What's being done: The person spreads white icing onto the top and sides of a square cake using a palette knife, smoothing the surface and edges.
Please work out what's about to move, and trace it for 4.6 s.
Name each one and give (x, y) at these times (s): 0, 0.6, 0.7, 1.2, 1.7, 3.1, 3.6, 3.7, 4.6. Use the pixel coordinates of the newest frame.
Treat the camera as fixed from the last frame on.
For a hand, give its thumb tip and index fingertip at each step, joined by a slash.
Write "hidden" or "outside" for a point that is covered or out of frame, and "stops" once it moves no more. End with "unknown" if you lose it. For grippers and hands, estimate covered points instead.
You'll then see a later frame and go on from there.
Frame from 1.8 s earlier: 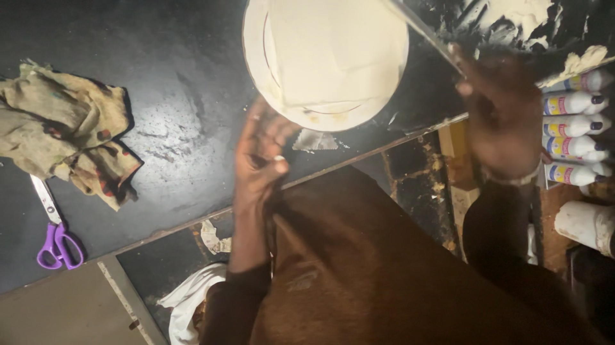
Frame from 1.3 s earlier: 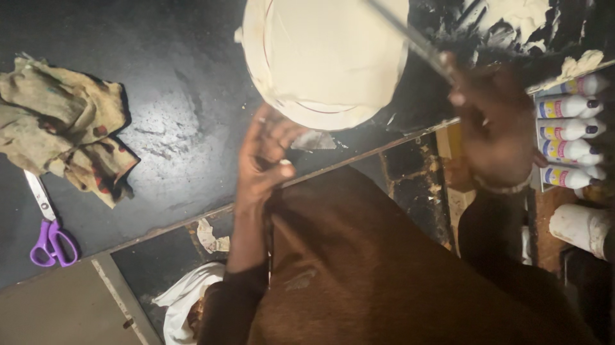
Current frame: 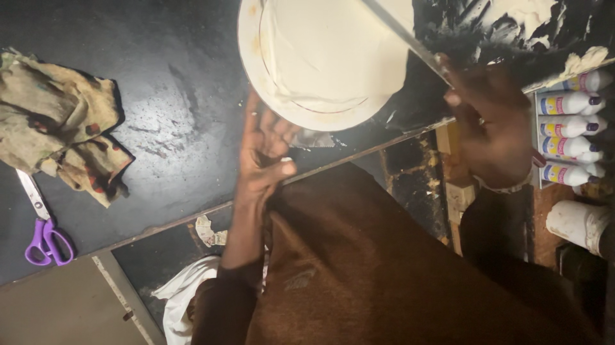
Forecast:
palette knife with purple handle: (423, 52) (409, 67) (410, 70) (408, 66) (407, 69) (405, 69) (406, 69) (404, 69) (409, 70)
square iced cake on white turntable: (328, 48) (329, 50) (330, 51) (326, 53) (328, 57) (322, 59) (322, 60) (322, 59) (328, 60)
left hand: (296, 164)/(261, 82) (284, 168)/(263, 85) (300, 175)/(288, 95) (290, 182)/(271, 99) (287, 186)/(265, 107) (321, 198)/(290, 113) (288, 186)/(266, 105) (299, 193)/(282, 113) (291, 183)/(267, 103)
right hand: (453, 97)/(446, 70) (444, 103)/(432, 77) (441, 103)/(432, 74) (443, 101)/(430, 70) (442, 101)/(430, 71) (446, 100)/(429, 74) (440, 97)/(426, 70) (436, 96)/(423, 69) (444, 98)/(429, 71)

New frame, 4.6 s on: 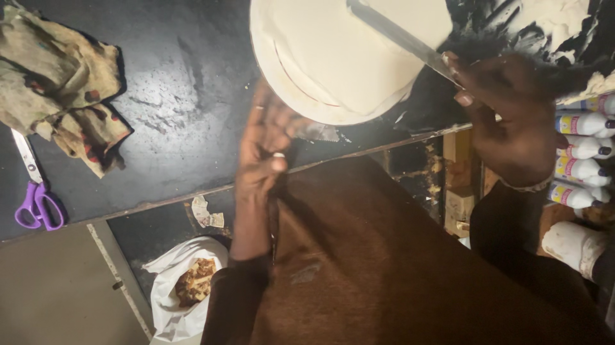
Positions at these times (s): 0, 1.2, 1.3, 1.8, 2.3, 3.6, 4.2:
palette knife with purple handle: (431, 58) (437, 64) (433, 65) (438, 67) (440, 68) (429, 104) (434, 126)
square iced cake on white turntable: (346, 42) (351, 41) (348, 43) (351, 41) (355, 37) outside outside
left hand: (297, 168)/(279, 83) (287, 167)/(277, 85) (296, 179)/(293, 99) (285, 167)/(282, 86) (311, 169)/(306, 85) (305, 160)/(317, 85) (305, 161)/(320, 88)
right hand: (465, 91)/(453, 60) (467, 98)/(459, 64) (463, 97)/(454, 65) (472, 104)/(458, 67) (467, 102)/(460, 71) (415, 145)/(424, 114) (435, 131)/(443, 122)

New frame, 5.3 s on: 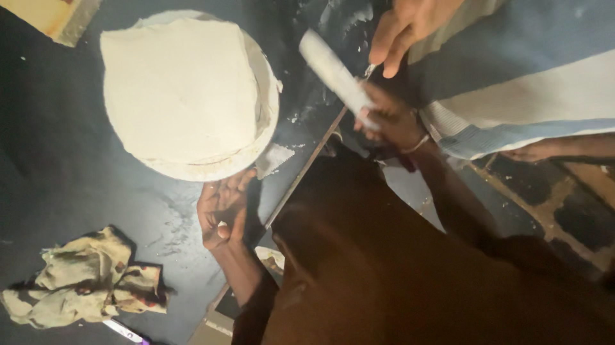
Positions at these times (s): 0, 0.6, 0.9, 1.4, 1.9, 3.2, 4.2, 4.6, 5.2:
palette knife with purple handle: (354, 97) (357, 79) (376, 109) (382, 60) (265, 52) (250, 57) (258, 65) (257, 61) (251, 73)
square iced cake on white turntable: (187, 94) (200, 94) (220, 107) (198, 126) (176, 137) (187, 127) (198, 135) (199, 131) (197, 128)
left hand: (225, 229)/(221, 159) (233, 231)/(229, 163) (245, 229)/(241, 165) (213, 246)/(207, 170) (206, 259)/(194, 180) (217, 252)/(208, 174) (198, 248)/(185, 174) (201, 245)/(187, 174) (225, 239)/(202, 180)
right hand: (366, 103)/(359, 83) (378, 115)/(365, 86) (390, 113)/(380, 113) (389, 90)/(381, 66) (297, 79)/(282, 49) (280, 77)/(255, 49) (282, 79)/(269, 57) (283, 74)/(267, 51) (284, 85)/(260, 63)

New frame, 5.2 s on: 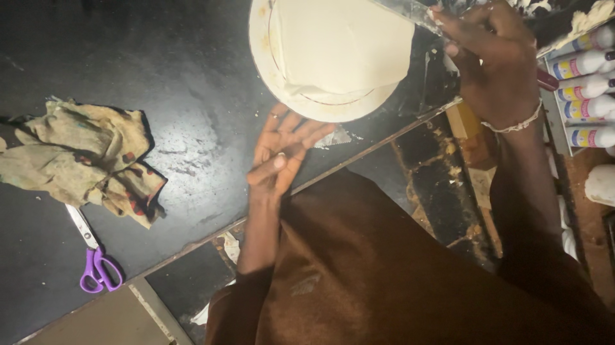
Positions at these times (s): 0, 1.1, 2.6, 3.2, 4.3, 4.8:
palette knife with purple handle: (428, 19) (414, 36) (404, 46) (405, 46) (502, 92) (406, 124)
square iced cake on white turntable: (333, 40) (325, 47) (312, 46) (309, 50) (282, 31) (280, 25)
left hand: (287, 160)/(291, 95) (303, 172)/(310, 118) (289, 160)/(288, 114) (302, 160)/(296, 109) (270, 159)/(283, 123) (274, 152)/(282, 109)
right hand: (451, 44)/(443, 15) (453, 58)/(432, 33) (451, 66)/(422, 45) (453, 67)/(423, 46) (500, 101)/(511, 80) (423, 138)/(422, 112)

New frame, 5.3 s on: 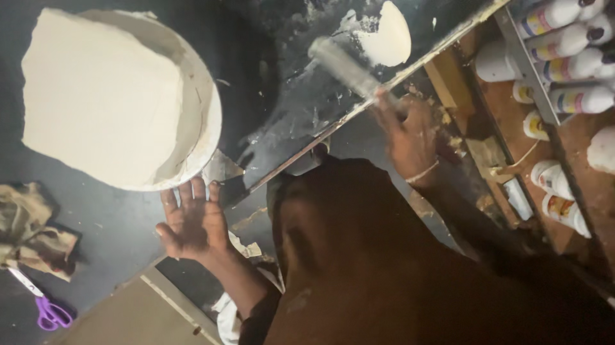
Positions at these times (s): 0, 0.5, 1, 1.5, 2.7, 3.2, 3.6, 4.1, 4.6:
palette knife with purple handle: (363, 83) (351, 161) (261, 145) (360, 122) (426, 82) (266, 104) (191, 125) (143, 132) (160, 136)
square iced cake on white turntable: (115, 100) (110, 136) (78, 175) (133, 147) (131, 116) (135, 123) (108, 119) (99, 126) (97, 126)
left hand: (160, 229)/(169, 184) (151, 232)/(144, 186) (94, 259)/(89, 201) (244, 177)/(215, 157) (311, 126)/(307, 96) (139, 200)/(141, 180) (147, 192)/(137, 173) (149, 189)/(135, 169) (155, 185)/(140, 164)
right hand: (390, 138)/(374, 104) (372, 176)/(363, 174) (274, 171)/(266, 158) (360, 143)/(356, 123) (429, 105)/(418, 84) (277, 130)/(267, 86) (194, 146)/(171, 97) (151, 153)/(118, 106) (171, 154)/(142, 110)

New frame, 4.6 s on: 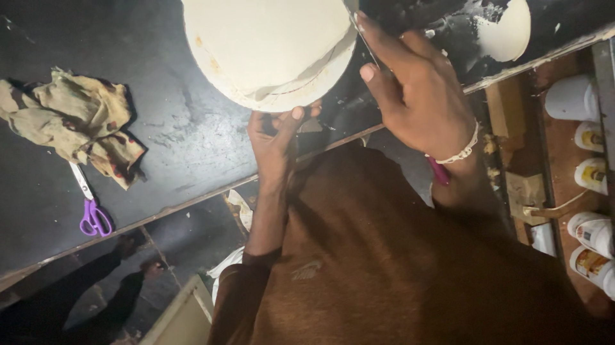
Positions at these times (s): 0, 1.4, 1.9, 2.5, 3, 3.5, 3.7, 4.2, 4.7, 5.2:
palette knife with purple handle: (367, 46) (516, 83) (522, 105) (487, 69) (458, 94) (487, 64) (472, 37) (407, 17) (388, 29) (393, 73)
square iced cake on white turntable: (269, 34) (256, 13) (268, 10) (252, 24) (281, 22) (308, 27) (307, 27) (298, 37) (296, 41) (288, 40)
left hand: (302, 109)/(289, 85) (251, 117)/(242, 87) (263, 117)/(250, 83) (250, 126)/(238, 95) (268, 124)/(258, 89) (332, 121)/(329, 97) (309, 113)/(315, 101) (328, 113)/(334, 100) (330, 113)/(336, 96) (330, 108)/(331, 90)
right hand: (367, 69)/(365, 14) (503, 82)/(527, 57) (507, 118)/(504, 113) (484, 116)/(493, 96) (459, 141)/(461, 111) (486, 86)/(495, 49) (472, 69)/(478, 26) (408, 46)/outside (394, 68)/(393, 15) (403, 129)/(406, 77)

